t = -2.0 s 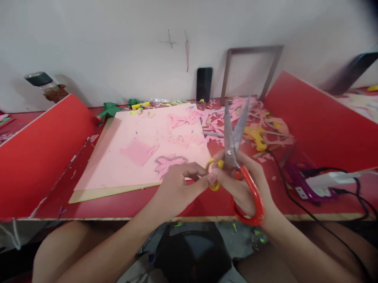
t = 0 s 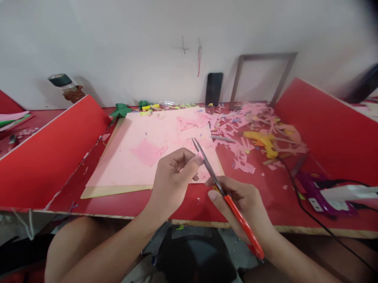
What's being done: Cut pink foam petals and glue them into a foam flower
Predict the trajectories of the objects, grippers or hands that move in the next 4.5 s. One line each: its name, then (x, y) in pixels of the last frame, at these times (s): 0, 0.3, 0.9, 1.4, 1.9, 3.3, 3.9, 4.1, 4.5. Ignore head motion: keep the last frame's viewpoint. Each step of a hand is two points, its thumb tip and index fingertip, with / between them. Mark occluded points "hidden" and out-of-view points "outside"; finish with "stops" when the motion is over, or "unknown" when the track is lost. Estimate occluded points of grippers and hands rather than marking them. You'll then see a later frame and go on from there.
scissors with red and yellow handles: (219, 186) (219, 186) (228, 177) (239, 169) (252, 162) (227, 185) (229, 185) stops
small pink foam petal: (200, 156) (200, 157) (204, 161) (217, 185) (220, 175) (199, 158) (199, 161) stops
left hand: (200, 156)/(197, 171) (200, 156)/(198, 169) (204, 158)/(201, 172) (217, 188)/(214, 196) (229, 187)/(222, 183) (203, 158)/(202, 167) (204, 161)/(202, 170) stops
right hand: (208, 190)/(211, 197) (208, 192)/(217, 201) (212, 182)/(213, 181) (217, 186)/(223, 171) (224, 171)/(235, 162) (214, 193)/(214, 193) (217, 198)/(229, 205) (219, 195)/(230, 205) (220, 193)/(225, 201)

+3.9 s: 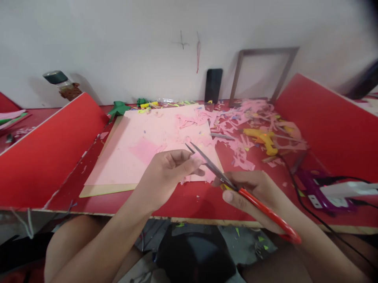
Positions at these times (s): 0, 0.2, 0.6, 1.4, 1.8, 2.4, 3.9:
scissors with red and yellow handles: (228, 183) (227, 183) (229, 185) (234, 168) (236, 170) (231, 173) (221, 183)
small pink foam petal: (198, 159) (197, 160) (197, 159) (210, 176) (212, 180) (212, 181) (196, 153)
left hand: (203, 158)/(200, 168) (203, 159)/(199, 169) (203, 160)/(200, 169) (214, 175)/(210, 180) (212, 184)/(212, 185) (213, 186)/(211, 188) (198, 152)/(196, 161)
right hand: (216, 196)/(228, 202) (218, 193)/(229, 202) (219, 191)/(224, 199) (218, 183)/(222, 170) (218, 184)/(220, 175) (220, 185)/(217, 177) (210, 189)/(214, 195)

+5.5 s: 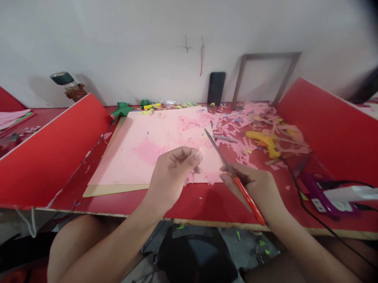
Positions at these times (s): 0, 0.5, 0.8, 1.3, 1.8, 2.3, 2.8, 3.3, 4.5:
scissors with red and yellow handles: (232, 173) (225, 165) stops
yellow hot glue gun: (266, 141) (266, 141) (266, 141) (259, 136) (238, 145) (214, 156) (212, 157) (213, 157) (194, 157)
small pink foam petal: (201, 153) (175, 145) (161, 148) (161, 149) (162, 147) (169, 148) (173, 150) (170, 148) (150, 137)
left hand: (201, 153)/(199, 162) (177, 147)/(171, 153) (162, 150)/(156, 154) (162, 151)/(155, 154) (163, 148)/(155, 147) (171, 149)/(164, 148) (176, 151)/(168, 150) (172, 149)/(165, 147) (152, 139)/(143, 138)
right hand: (222, 175)/(223, 175) (229, 170)/(229, 171) (262, 142)/(272, 139) (253, 138)/(273, 135) unknown

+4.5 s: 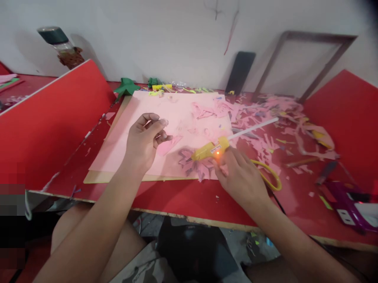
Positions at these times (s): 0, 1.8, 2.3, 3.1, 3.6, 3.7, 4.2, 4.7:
yellow hot glue gun: (213, 150) (292, 139) (296, 143) stops
small pink foam petal: (167, 121) (197, 147) (224, 184) (183, 142) (185, 147) (185, 147) (185, 138) (185, 138)
small pink foam petal: hidden hidden (230, 184) (217, 163) (213, 164) stops
left hand: (168, 124)/(157, 122) (202, 148)/(192, 145) (232, 191)/(216, 178) (184, 144)/(177, 138) (190, 147)/(183, 141) (189, 147)/(183, 141) (185, 141)/(184, 136) (184, 140)/(184, 137)
right hand: (219, 163)/(221, 165) (284, 136)/(291, 138) (231, 183)/(225, 183) (218, 161)/(222, 167) (217, 165)/(214, 167) (217, 165)/(214, 167) (221, 166)/(218, 170) (218, 169)/(214, 170)

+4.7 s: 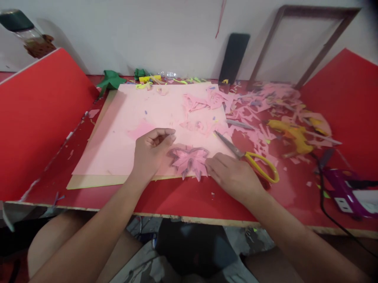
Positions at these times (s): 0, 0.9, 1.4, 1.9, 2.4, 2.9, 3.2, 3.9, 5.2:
small pink foam petal: (175, 134) (173, 133) (173, 134) (173, 134) (177, 145) (188, 156) (203, 181) (202, 182) (176, 162)
left hand: (174, 136)/(174, 133) (173, 136)/(172, 130) (173, 135)/(170, 133) (173, 136)/(171, 133) (179, 148)/(177, 143) (189, 157)/(186, 154) (208, 185)/(200, 172) (194, 188)/(203, 188) (174, 157)/(173, 164)
right hand: (212, 165)/(208, 166) (219, 162)/(209, 161) (215, 165)/(206, 165) (212, 166)/(203, 161) (215, 164)/(206, 160) (214, 164)/(207, 163) (205, 178)/(203, 182) (201, 180)/(211, 190) (218, 166)/(215, 166)

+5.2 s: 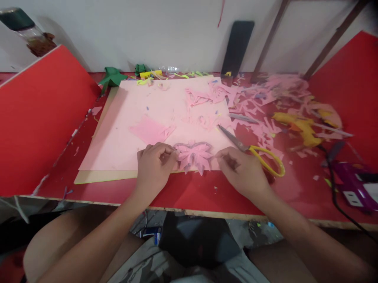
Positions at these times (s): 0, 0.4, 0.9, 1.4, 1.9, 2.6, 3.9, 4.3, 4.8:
left hand: (175, 152)/(175, 159) (177, 152)/(175, 159) (172, 155)/(172, 161) (174, 161)/(179, 157) (173, 160)/(179, 158) (173, 159)/(179, 156) (174, 160)/(179, 153) (173, 159)/(180, 155) (174, 159)/(182, 156)
right hand: (220, 160)/(217, 160) (219, 160)/(216, 160) (219, 161)/(216, 160) (220, 161)/(215, 161) (219, 161)/(216, 161) (218, 161)/(208, 157) (218, 162)/(208, 156) (218, 164)/(207, 158) (216, 162)/(208, 154)

